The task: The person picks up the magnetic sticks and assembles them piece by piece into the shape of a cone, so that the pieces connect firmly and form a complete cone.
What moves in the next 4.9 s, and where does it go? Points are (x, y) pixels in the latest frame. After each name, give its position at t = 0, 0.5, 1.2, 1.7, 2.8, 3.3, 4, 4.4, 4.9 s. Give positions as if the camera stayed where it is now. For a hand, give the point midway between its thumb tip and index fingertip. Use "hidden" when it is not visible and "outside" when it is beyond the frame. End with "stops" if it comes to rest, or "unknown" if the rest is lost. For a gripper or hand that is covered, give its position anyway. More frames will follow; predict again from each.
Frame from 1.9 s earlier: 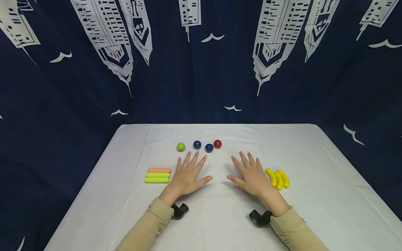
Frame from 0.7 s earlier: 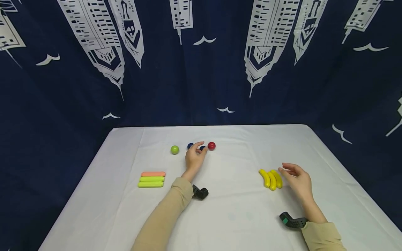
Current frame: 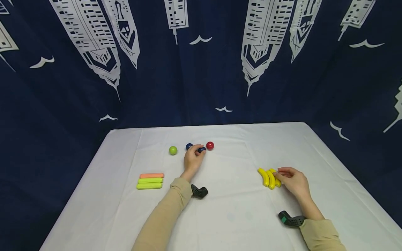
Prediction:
dark blue magnetic ball: (202, 150) (203, 154) (203, 161) (208, 166) (211, 171) (205, 166) (206, 178) (206, 183) (205, 183)
curved yellow magnetic stick: (277, 178) (279, 177) (251, 170) (230, 171) (224, 177) (217, 169) (216, 172) (210, 171) (206, 169)
left hand: (208, 148) (208, 151) (206, 158) (210, 164) (214, 168) (209, 165) (211, 175) (209, 181) (210, 181)
right hand: (281, 172) (282, 171) (253, 164) (232, 165) (225, 172) (225, 170) (224, 170) (216, 169) (222, 164)

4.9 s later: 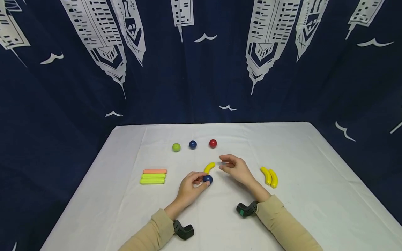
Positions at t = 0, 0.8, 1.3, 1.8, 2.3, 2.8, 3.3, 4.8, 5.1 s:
curved yellow magnetic stick: (274, 178) (274, 178) (273, 177) (275, 176) (264, 165) (229, 168) (223, 170) (218, 173) (218, 173)
right hand: (224, 162) (278, 173) (276, 177) (277, 177) (265, 165) (231, 167) (224, 169) stops

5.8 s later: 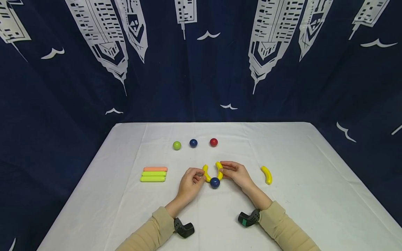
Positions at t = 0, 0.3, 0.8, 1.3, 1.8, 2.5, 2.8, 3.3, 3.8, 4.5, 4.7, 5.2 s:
dark blue magnetic ball: (215, 183) (215, 183) (222, 183) (225, 184) (227, 184) (228, 184) (228, 185) (228, 185) (228, 185) (229, 186) (226, 184) (227, 182)
red magnetic ball: (214, 142) (214, 142) (214, 142) (214, 142) (214, 142) (215, 148) (215, 157) (215, 163) (216, 163) (216, 163) (219, 163) (221, 161)
curved yellow magnetic stick: (207, 174) (206, 175) (211, 175) (213, 176) (215, 177) (215, 178) (215, 179) (216, 180) (216, 181) (215, 182) (216, 179) (215, 173)
curved yellow magnetic stick: (220, 171) (220, 171) (225, 170) (227, 170) (228, 170) (228, 170) (228, 170) (228, 171) (228, 171) (227, 171) (229, 170) (230, 173)
left hand: (209, 175) (207, 168) (214, 150) (217, 139) (220, 140) (221, 146) (220, 154) (219, 161) (220, 162) (220, 162) (222, 166) (233, 182)
right hand: (225, 166) (225, 166) (229, 165) (230, 166) (230, 166) (230, 166) (230, 167) (230, 167) (229, 167) (229, 168) (230, 167) (230, 160)

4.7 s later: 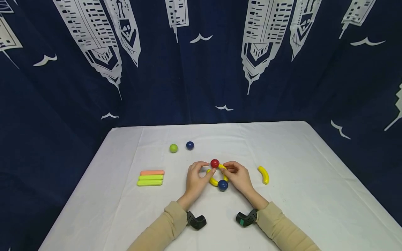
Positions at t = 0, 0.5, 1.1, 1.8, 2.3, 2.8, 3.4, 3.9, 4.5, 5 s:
dark blue magnetic ball: (223, 185) (224, 183) (208, 180) (194, 175) stops
red magnetic ball: (215, 164) (217, 162) (221, 164) (218, 181) (216, 185) stops
curved yellow magnetic stick: (212, 181) (211, 174) (206, 167) (201, 166) stops
curved yellow magnetic stick: (225, 172) (227, 174) (220, 177) (204, 185) stops
curved yellow magnetic stick: (264, 174) (264, 174) (264, 174) (264, 174) (264, 174) (264, 174) (264, 174) (264, 172) (246, 168) (226, 169)
left hand: (218, 168) (229, 183) (214, 178) (200, 173) stops
right hand: (227, 168) (226, 161) (225, 162) (225, 181) (226, 182) (260, 162) (267, 172) (266, 173) (247, 169) (227, 170)

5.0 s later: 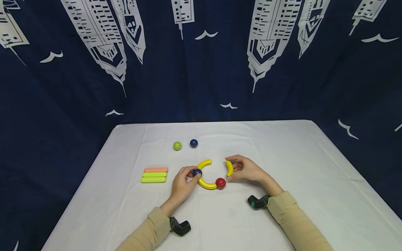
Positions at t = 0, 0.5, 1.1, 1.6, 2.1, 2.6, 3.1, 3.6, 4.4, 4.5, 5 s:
dark blue magnetic ball: (197, 173) hidden hidden (197, 174) (198, 175) (205, 180) (211, 182) stops
red magnetic ball: (220, 183) (220, 183) (220, 183) (222, 181) (223, 176) (227, 171) (229, 165) (228, 160) stops
curved yellow magnetic stick: (204, 163) hidden hidden (202, 163) (200, 163) (200, 167) (202, 172) stops
curved yellow magnetic stick: (207, 185) hidden hidden (208, 185) (211, 184) (218, 183) (224, 181) stops
curved yellow magnetic stick: (230, 168) (227, 169) (226, 170) (226, 168) (222, 163) (220, 160) (218, 159) (215, 157) stops
right hand: (231, 168) (228, 170) (227, 170) (229, 169) (227, 176) (229, 170) (229, 165) (227, 159) stops

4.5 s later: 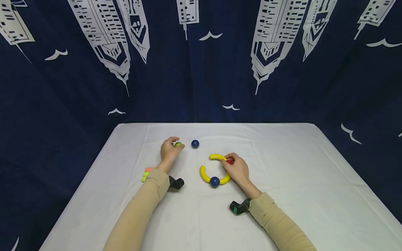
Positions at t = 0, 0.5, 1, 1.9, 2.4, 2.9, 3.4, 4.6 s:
dark blue magnetic ball: (215, 182) (215, 182) (215, 182) (214, 183) (213, 183) (213, 183) (210, 182) (205, 180)
red magnetic ball: (230, 161) (229, 161) (230, 161) (230, 162) (230, 162) hidden hidden (225, 170)
green magnetic ball: (178, 145) (178, 145) (185, 145) (206, 156) stops
curved yellow magnetic stick: (203, 175) (203, 175) (203, 175) (203, 176) (202, 176) (204, 175) (203, 172) (201, 167)
left hand: (186, 142) (185, 143) (192, 143) (211, 154) (212, 155) (208, 170) (207, 168) (205, 164)

